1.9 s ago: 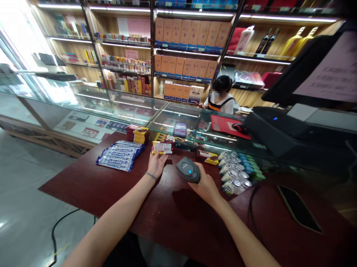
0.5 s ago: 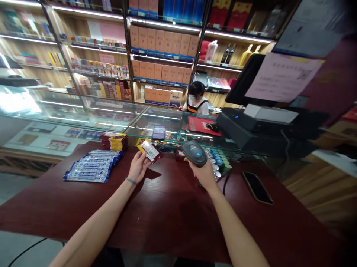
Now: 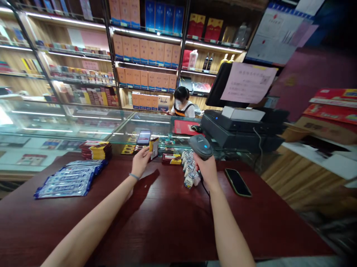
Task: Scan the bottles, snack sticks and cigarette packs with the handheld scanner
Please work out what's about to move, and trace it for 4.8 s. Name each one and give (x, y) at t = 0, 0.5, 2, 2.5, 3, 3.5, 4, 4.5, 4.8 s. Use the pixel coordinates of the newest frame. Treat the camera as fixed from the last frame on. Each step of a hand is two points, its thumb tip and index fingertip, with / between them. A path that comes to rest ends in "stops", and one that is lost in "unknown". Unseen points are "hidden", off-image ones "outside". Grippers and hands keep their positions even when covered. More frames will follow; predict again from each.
black handheld barcode scanner: (201, 148) (216, 146) (192, 148) (157, 161) (153, 165) (154, 165) (151, 173) (150, 177) (152, 173)
red and yellow pack: (153, 148) (174, 157) stops
red and yellow pack: (95, 145) (95, 145) (95, 145) (95, 145) (98, 146) (123, 155) (126, 160) stops
left hand: (153, 152)/(151, 147) (172, 164)/(174, 159) (149, 153)/(150, 146) (103, 153)/(104, 141) (98, 153)/(103, 147) (121, 157)/(119, 157) (123, 163)/(120, 163) stops
right hand: (193, 153)/(196, 153) (206, 150)/(209, 160) (182, 154)/(186, 159) (153, 169)/(155, 161) (151, 175)/(152, 168) (152, 174)/(154, 167) (152, 183)/(153, 172) (151, 186)/(152, 177) (153, 183)/(155, 174)

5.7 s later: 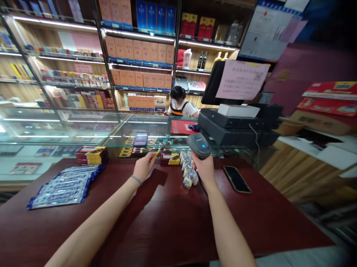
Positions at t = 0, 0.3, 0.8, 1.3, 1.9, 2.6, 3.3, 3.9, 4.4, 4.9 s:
black handheld barcode scanner: (199, 146) (207, 145) (218, 144) (212, 145) (175, 153) (160, 168) (154, 175) (147, 173) (150, 168) (183, 143)
red and yellow pack: (156, 155) (173, 155) (175, 154) (172, 154) stops
red and yellow pack: (91, 150) (91, 150) (91, 150) (91, 150) (91, 150) (96, 150) (126, 158) (122, 160) (122, 161) (135, 153)
left hand: (156, 158)/(157, 155) (168, 162)/(171, 161) (172, 162)/(176, 159) (171, 163)/(174, 154) (106, 152)/(106, 145) (100, 156)/(104, 151) (115, 162)/(116, 161) (114, 165)/(113, 163) (111, 165)/(114, 162) (132, 156)/(129, 151)
right hand: (190, 151)/(195, 147) (198, 150)/(203, 149) (208, 148)/(213, 151) (202, 150)/(206, 157) (170, 160)/(174, 149) (164, 170)/(159, 161) (156, 181)/(153, 172) (147, 182)/(147, 171) (149, 178)/(151, 170) (175, 151)/(180, 152)

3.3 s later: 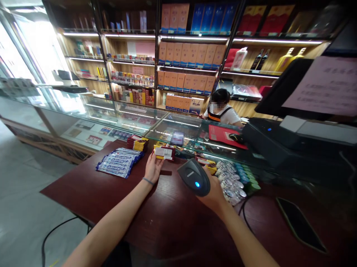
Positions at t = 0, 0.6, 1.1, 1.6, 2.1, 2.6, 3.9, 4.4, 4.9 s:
black handheld barcode scanner: (194, 178) (183, 172) (187, 168) (234, 153) (298, 157) (302, 157) hidden (185, 167) (186, 168)
red and yellow pack: (164, 152) (160, 152) (160, 154) (174, 149) (207, 154) (211, 160) (207, 161) stops
red and yellow pack: (138, 139) (138, 139) (138, 139) (138, 139) (138, 139) (138, 139) (138, 139) (140, 141) (155, 150)
left hand: (155, 153)/(156, 152) (153, 155)/(152, 153) (151, 155)/(153, 153) (171, 152)/(169, 146) (203, 157)/(207, 154) (208, 168)/(214, 165) (143, 147)/(145, 138) (141, 146)/(145, 142) (151, 151)/(151, 150)
right hand: (195, 184)/(194, 174) (182, 182)/(183, 171) (185, 179)/(188, 171) (223, 160)/(227, 162) (280, 158)/(283, 166) (283, 158)/(287, 167) unknown

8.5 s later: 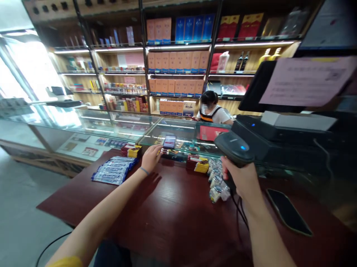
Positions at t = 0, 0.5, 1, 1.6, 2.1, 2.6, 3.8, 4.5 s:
black handheld barcode scanner: (234, 151) (183, 166) (177, 169) (180, 168) (174, 175) (182, 166) (271, 149) (270, 148)
red and yellow pack: (132, 148) (132, 148) (133, 149) (151, 157) (153, 160) (155, 159) (200, 159) (202, 160)
left hand: (163, 154)/(162, 149) (139, 154)/(138, 146) (135, 154)/(139, 148) (145, 159)/(148, 156) (146, 162)/(150, 158) (152, 162)/(150, 158) (202, 168)/(205, 164) (202, 170)/(208, 162)
right hand: (219, 155)/(226, 163) (177, 175)/(182, 166) (174, 178)/(178, 170) (176, 178)/(180, 166) (174, 184)/(176, 177) (179, 176)/(183, 167) (253, 153)/(259, 162) (253, 153)/(258, 163)

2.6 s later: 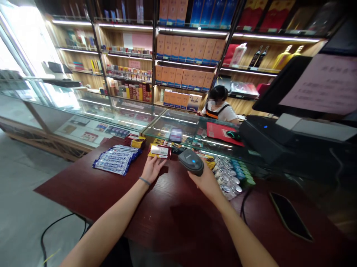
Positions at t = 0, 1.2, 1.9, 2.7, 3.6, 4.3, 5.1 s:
black handheld barcode scanner: (191, 162) (304, 156) (303, 155) (210, 161) (174, 176) (176, 174) (189, 165)
red and yellow pack: (160, 151) (210, 157) (207, 157) stops
blue and white snack stick: (109, 171) (109, 171) (109, 171) (109, 171) (109, 171) (112, 174) (150, 149)
left hand: (157, 155)/(155, 150) (209, 165)/(213, 162) (208, 167)/(215, 160) (143, 162)/(144, 152) (115, 173)/(124, 167) (114, 174)/(121, 171) (146, 148)/(147, 144)
right hand: (188, 172)/(192, 163) (281, 158)/(285, 169) (280, 157)/(284, 169) (202, 167)/(208, 169) (172, 186)/(174, 176) (174, 185)/(177, 175) (184, 175)/(188, 164)

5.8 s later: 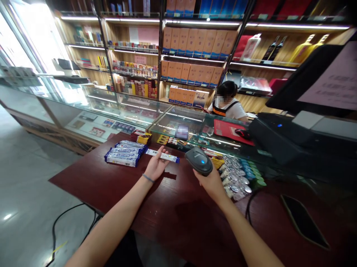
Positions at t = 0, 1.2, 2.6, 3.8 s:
black handheld barcode scanner: (199, 161) (189, 170) (318, 158) (199, 164)
blue and white snack stick: (162, 156) (165, 155) (210, 171) hidden
left hand: (161, 151)/(162, 146) (164, 157)/(165, 153) (201, 172)/(207, 172) (131, 165)/(135, 158)
right hand: (193, 170)/(197, 161) (190, 181)/(189, 170) (292, 161)/(296, 173) (190, 176)/(193, 173)

